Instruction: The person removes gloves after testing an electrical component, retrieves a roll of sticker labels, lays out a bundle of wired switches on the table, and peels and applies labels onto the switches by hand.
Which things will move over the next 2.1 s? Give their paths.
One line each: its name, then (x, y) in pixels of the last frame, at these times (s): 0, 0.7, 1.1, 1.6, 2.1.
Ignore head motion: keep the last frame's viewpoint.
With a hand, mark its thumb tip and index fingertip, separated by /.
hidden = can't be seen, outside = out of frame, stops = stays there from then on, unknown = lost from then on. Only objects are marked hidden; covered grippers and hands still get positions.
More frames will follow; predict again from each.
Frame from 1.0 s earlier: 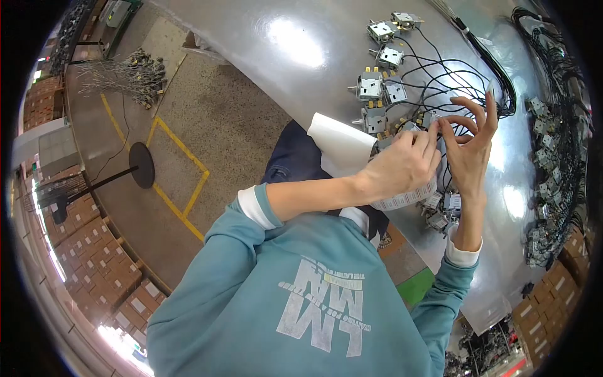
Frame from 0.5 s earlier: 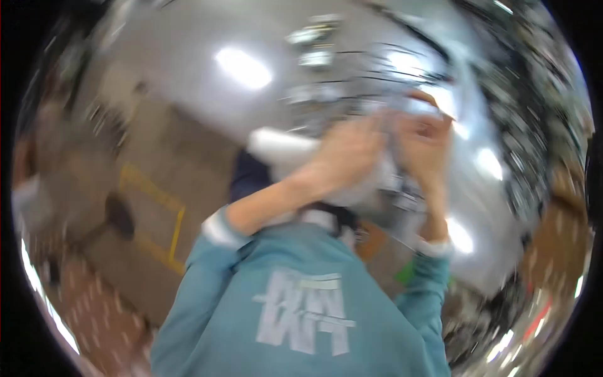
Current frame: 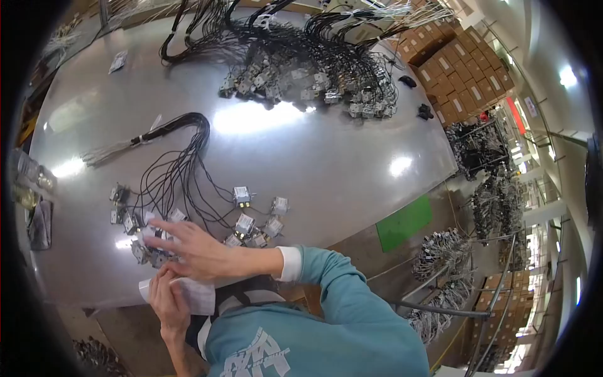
white strip of sticker labels: (187, 296) (106, 337) hidden hidden hidden
bundle of metal switches with black wires: (179, 191) (80, 258) hidden hidden hidden
left hand: (175, 281)/(173, 273) (89, 324)/(96, 318) unknown
right hand: (173, 264)/(147, 240) (105, 327)/(85, 323) unknown

